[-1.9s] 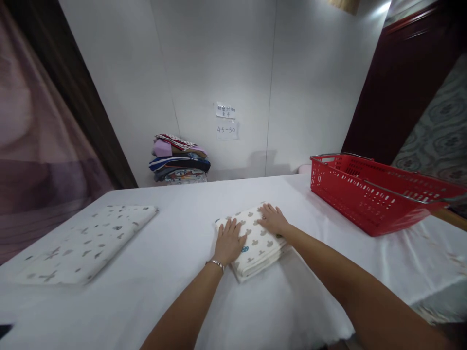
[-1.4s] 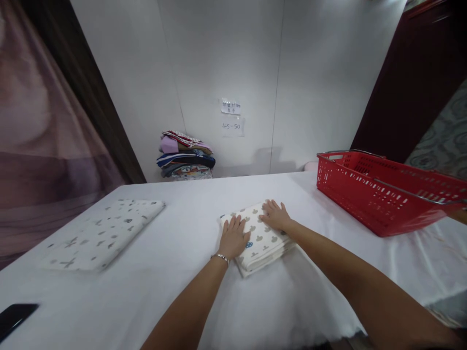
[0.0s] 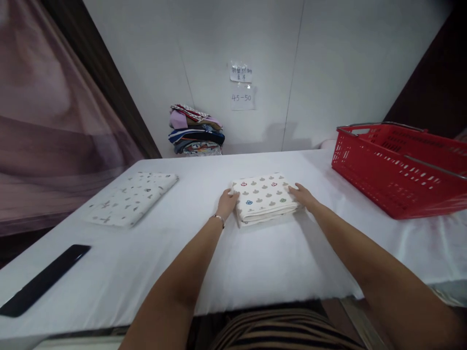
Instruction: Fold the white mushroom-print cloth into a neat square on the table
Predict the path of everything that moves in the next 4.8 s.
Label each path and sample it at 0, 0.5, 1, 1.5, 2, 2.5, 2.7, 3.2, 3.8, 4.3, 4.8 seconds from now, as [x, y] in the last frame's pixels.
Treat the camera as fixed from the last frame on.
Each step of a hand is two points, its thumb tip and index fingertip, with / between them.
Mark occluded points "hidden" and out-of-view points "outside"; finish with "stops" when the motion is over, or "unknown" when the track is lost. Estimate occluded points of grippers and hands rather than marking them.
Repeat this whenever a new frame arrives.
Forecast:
left hand: [239, 194]/[231, 190] [248, 216]/[238, 204] [245, 217]/[246, 215] [256, 212]/[256, 209] [257, 210]/[258, 213] [258, 213]/[259, 213] [258, 211]/[259, 211] [257, 210]/[258, 211] [257, 214]/[260, 212] stops

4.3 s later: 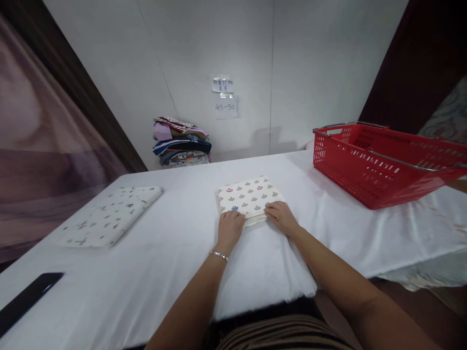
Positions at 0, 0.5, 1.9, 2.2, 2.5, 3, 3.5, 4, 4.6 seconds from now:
left hand: [244, 219]/[246, 219] [242, 218]/[249, 218] [247, 214]/[250, 216] [250, 218]/[256, 218] [250, 216]/[252, 220] [251, 216]/[252, 218] [250, 218]/[254, 220] [251, 217]/[255, 216] [244, 219]/[251, 210]

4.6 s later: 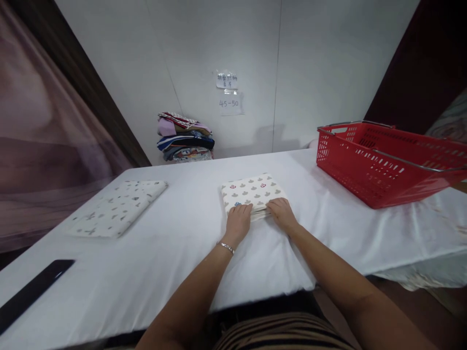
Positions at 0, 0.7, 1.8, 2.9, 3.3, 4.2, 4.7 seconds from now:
left hand: [247, 214]/[253, 206] [252, 215]/[256, 215] [257, 211]/[259, 214] [238, 219]/[246, 215] [233, 222]/[238, 217] [229, 222]/[233, 221] [235, 220]/[232, 219]

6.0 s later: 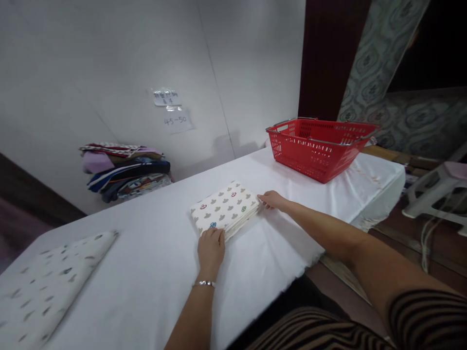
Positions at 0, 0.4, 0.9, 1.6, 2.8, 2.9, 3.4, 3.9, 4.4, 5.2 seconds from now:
left hand: [222, 231]/[224, 232] [222, 232]/[225, 233] [222, 232]/[225, 233] [225, 236]/[225, 230] [221, 239]/[221, 233] [221, 238]/[222, 232] [225, 231]/[228, 230] [227, 233]/[232, 229] stops
right hand: [258, 195]/[262, 202] [253, 200]/[259, 203] [255, 204]/[264, 205] [253, 204]/[261, 203] [247, 218]/[242, 219] [247, 217]/[242, 218] [246, 216]/[241, 217] [248, 219]/[243, 221] [243, 221]/[238, 223] [241, 223]/[237, 226]

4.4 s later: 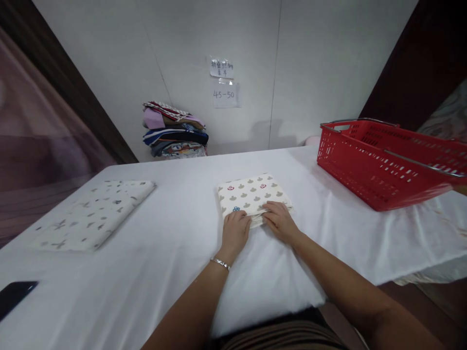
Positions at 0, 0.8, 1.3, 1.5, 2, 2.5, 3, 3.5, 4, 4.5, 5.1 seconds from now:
left hand: [249, 221]/[252, 220] [246, 223]/[254, 221] [250, 222]/[254, 220] [249, 221]/[253, 222] [247, 224]/[250, 225] [243, 226]/[246, 228] [243, 224]/[246, 219] [244, 220]/[245, 221] [245, 219]/[246, 222] [246, 222]/[248, 224] [246, 225]/[248, 226]
right hand: [266, 218]/[261, 218] [264, 218]/[258, 220] [266, 220]/[258, 220] [265, 220]/[258, 221] [266, 220]/[260, 220] [272, 220]/[267, 218] [273, 215]/[266, 211] stops

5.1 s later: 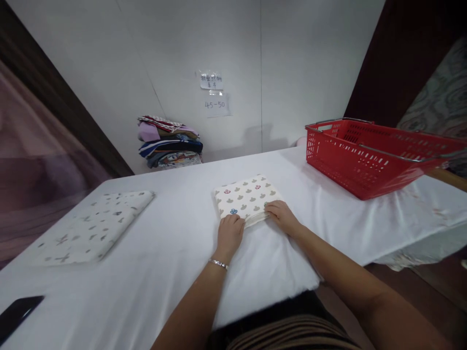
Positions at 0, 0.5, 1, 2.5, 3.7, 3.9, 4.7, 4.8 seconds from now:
right hand: [268, 211]/[263, 211] [278, 200]/[274, 199] [277, 202]/[280, 199] [272, 198]/[269, 198] [252, 222]/[246, 221] [251, 221]/[246, 220] [253, 225]/[250, 229] [252, 227]/[250, 230]

